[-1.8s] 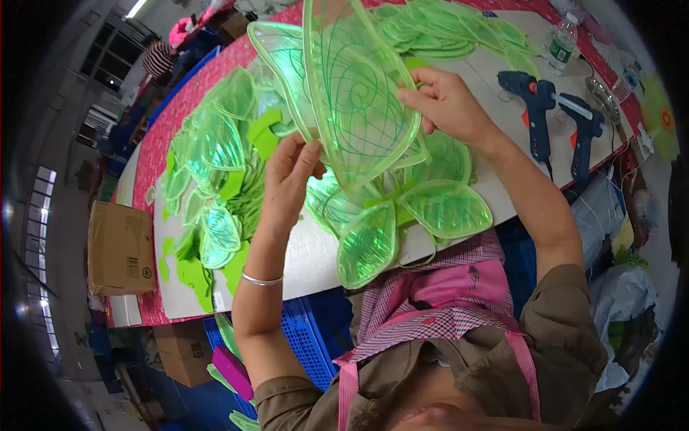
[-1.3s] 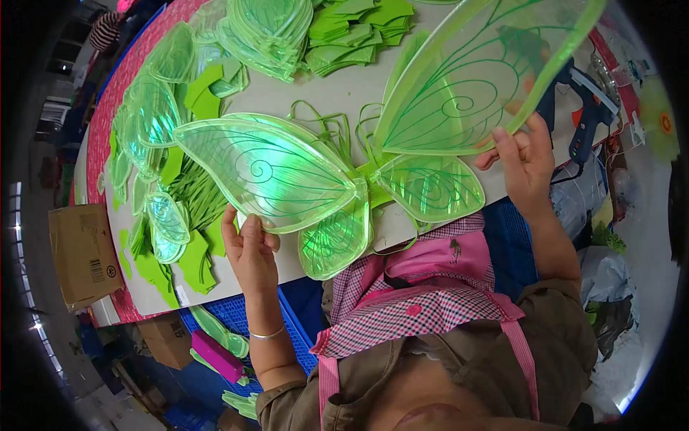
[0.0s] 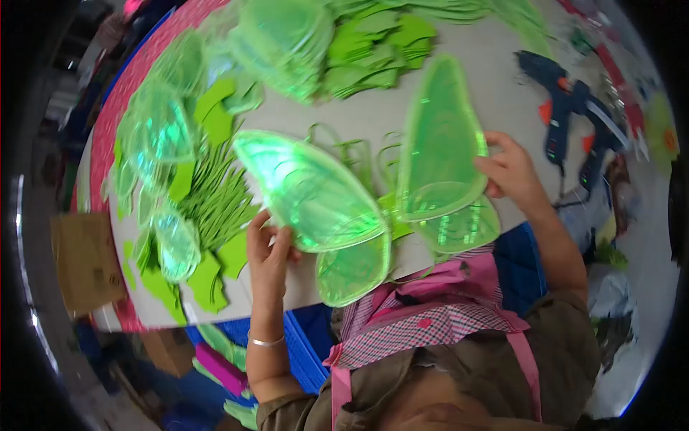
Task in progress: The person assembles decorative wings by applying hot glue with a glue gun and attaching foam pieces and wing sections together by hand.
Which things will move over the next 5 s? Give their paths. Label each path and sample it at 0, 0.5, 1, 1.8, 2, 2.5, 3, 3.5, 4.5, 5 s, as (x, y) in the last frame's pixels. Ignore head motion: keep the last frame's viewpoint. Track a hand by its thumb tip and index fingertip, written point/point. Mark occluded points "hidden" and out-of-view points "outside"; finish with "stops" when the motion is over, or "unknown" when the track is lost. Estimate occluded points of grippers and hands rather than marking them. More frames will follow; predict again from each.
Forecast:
large iridescent green wing: (310, 194) (311, 195) (315, 186) (296, 174) (311, 188) stops
glittery green foam piece: hidden hidden hidden hidden hidden (384, 18) outside (243, 137) (341, 255) (306, 271)
blue glue gun with long glue stick: (560, 95) (560, 95) (560, 95) (560, 95) (560, 95) (560, 95) (560, 95) (560, 95) (584, 179) (358, 277)
left hand: (285, 228)/(271, 212) (289, 229)/(275, 213) (348, 249)/(334, 194) (362, 242)/(357, 180) (361, 237)/(349, 173) (380, 40)/(358, 19) outside (208, 185)/(214, 167) (299, 271)/(296, 261) (295, 273)/(278, 255)
right hand: (478, 160)/(478, 141) (480, 164)/(483, 145) (446, 215)/(432, 167) (434, 207)/(405, 168) (436, 209)/(412, 168) unknown

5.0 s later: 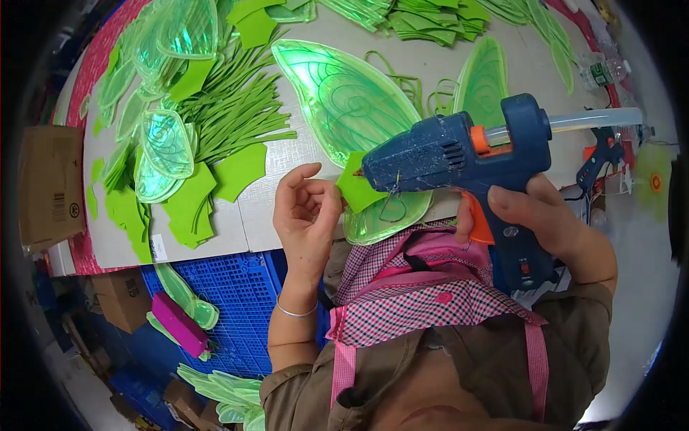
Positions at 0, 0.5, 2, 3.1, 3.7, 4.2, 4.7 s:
glittery green foam piece: (357, 183) (363, 175) (388, 174) (374, 175) (390, 174) (417, 145) (491, 163)
blue glue gun with long glue stick: (487, 162) (484, 174) (529, 154) (497, 177) (534, 168) (596, 117) (585, 113)
left hand: (334, 189)/(317, 165) (338, 190)/(322, 167) (336, 192)/(321, 172) (340, 195)/(322, 172) (340, 196)/(319, 172) (351, 168)/(321, 138) (428, 163)/(409, 130)
right hand: (492, 194)/(466, 199) (484, 205)/(463, 208) (538, 176)/(509, 176) (498, 211)/(467, 205) (531, 196)/(514, 203) (581, 115)/(580, 111) (529, 194)/(540, 189)

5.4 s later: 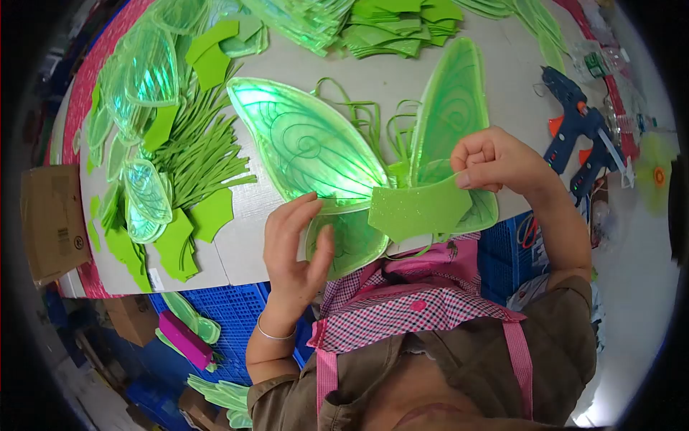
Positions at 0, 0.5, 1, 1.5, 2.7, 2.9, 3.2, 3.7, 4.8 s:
glittery green foam piece: (420, 209) (400, 188) (402, 187) hidden (395, 192) stops
plain green foam piece: (211, 40) (211, 40) (211, 40) (211, 40) (211, 40) (211, 40) (211, 40) (222, 34) (390, 268)
left hand: (324, 230)/(314, 203) (367, 248)/(371, 212) (377, 240)/(377, 203) (450, 156)/(443, 109) (382, 264)/(388, 206) (377, 270)/(381, 215) (358, 259)/(350, 217) (208, 39)/(197, 32) (401, 271)/(405, 267)
right hand: (461, 184)/(463, 181) (429, 160)/(435, 160) (431, 153)/(443, 154) (467, 117)/(464, 134) (357, 180)/(360, 82) (347, 179)/(343, 120) (336, 178)/(329, 128) (334, 180)/(332, 126) (436, 247)/(423, 234)

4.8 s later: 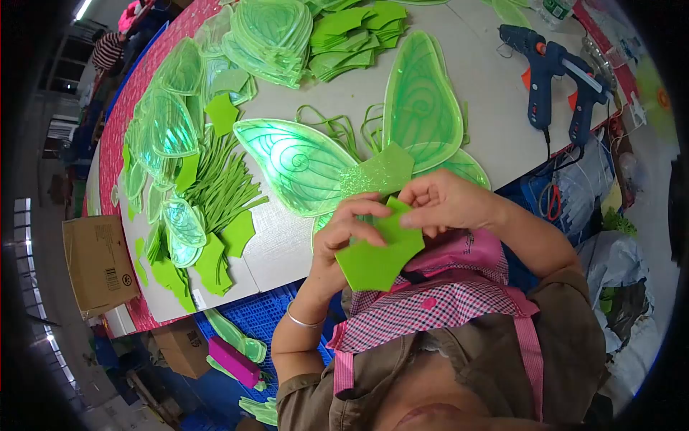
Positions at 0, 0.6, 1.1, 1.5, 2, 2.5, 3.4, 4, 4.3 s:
plain green foam piece: (380, 250) (377, 171) (380, 171) (380, 170) (379, 168) (386, 165) (375, 179) stops
blue glue gun with silver label: (589, 91) (589, 91) (589, 91) (589, 91) (590, 83) (628, 158) (458, 111) (487, 127) (484, 156)
left hand: (374, 244)/(377, 240) (384, 229)/(377, 182) (389, 222)/(383, 184) (402, 228)/(398, 181) (407, 236)/(401, 177) (389, 223)/(384, 173) (367, 212)/(335, 164) stops
right hand: (405, 217)/(399, 211) (402, 173)/(408, 154) (475, 125)/(484, 107) (523, 68)/(535, 62) (581, 105)/(595, 105) (625, 164)/(611, 141) (474, 133)/(454, 138) (500, 149)/(480, 158) (495, 178)/(476, 185)

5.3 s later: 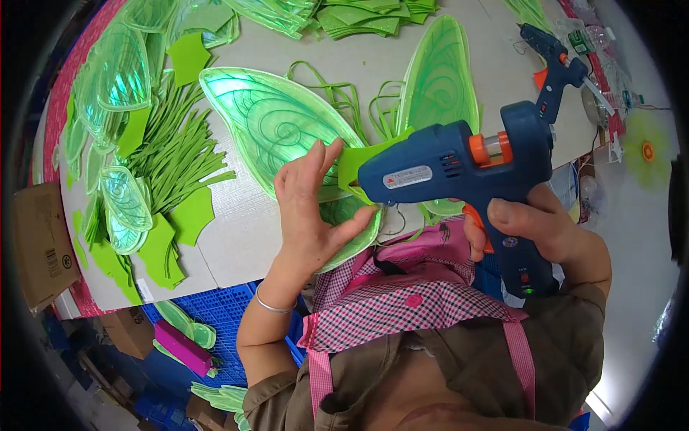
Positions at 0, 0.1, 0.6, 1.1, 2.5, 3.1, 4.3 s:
plain green foam piece: (361, 167) (354, 172) (380, 172) (386, 166) stops
blue glue gun with silver label: (489, 168) (484, 152) (526, 141) (550, 180) (598, 187) (587, 123) (592, 120)
left hand: (369, 209)/(322, 142) (368, 209)/(323, 142) (368, 208)/(329, 144) (369, 207)/(327, 143) (367, 206)/(335, 142) (364, 210)/(337, 146) (108, 170)/(98, 161)
right hand: (492, 208)/(454, 188) (486, 192)/(449, 179) (532, 169)/(494, 165) (551, 205)/(517, 196) (601, 227)/(568, 181) (577, 125)/(575, 119) (323, 160)/(313, 124)

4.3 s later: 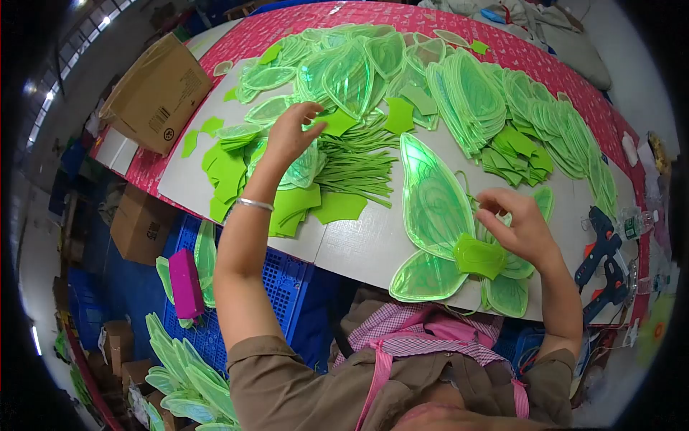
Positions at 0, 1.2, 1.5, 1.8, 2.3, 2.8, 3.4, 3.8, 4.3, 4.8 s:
thin green elastic strap: hidden (425, 107) (572, 135) (568, 171) (566, 249) (568, 244) (565, 230) (537, 224) (534, 222) (530, 222)
thin green elastic strap: hidden hidden hidden (347, 140) (327, 101) (350, 219) (402, 220) (401, 214) (437, 224) (356, 252)
left hand: (324, 128)/(320, 115) (349, 108)/(363, 103) (374, 152)/(369, 149) (356, 122)/(356, 120) outside (381, 153)/(382, 145) (446, 226)/(447, 221) (450, 223)/(452, 219) (473, 227)/(489, 212) (487, 229)/(507, 224)
right hand: (483, 217)/(485, 202) (533, 104)/(536, 124) (605, 113)/(599, 111) (602, 169)/(600, 165) (642, 239)/(644, 230) (537, 258)/(537, 253) (507, 242)/(509, 242) (513, 261)/(516, 251) (506, 267)/(509, 253) (488, 271)/(491, 254)

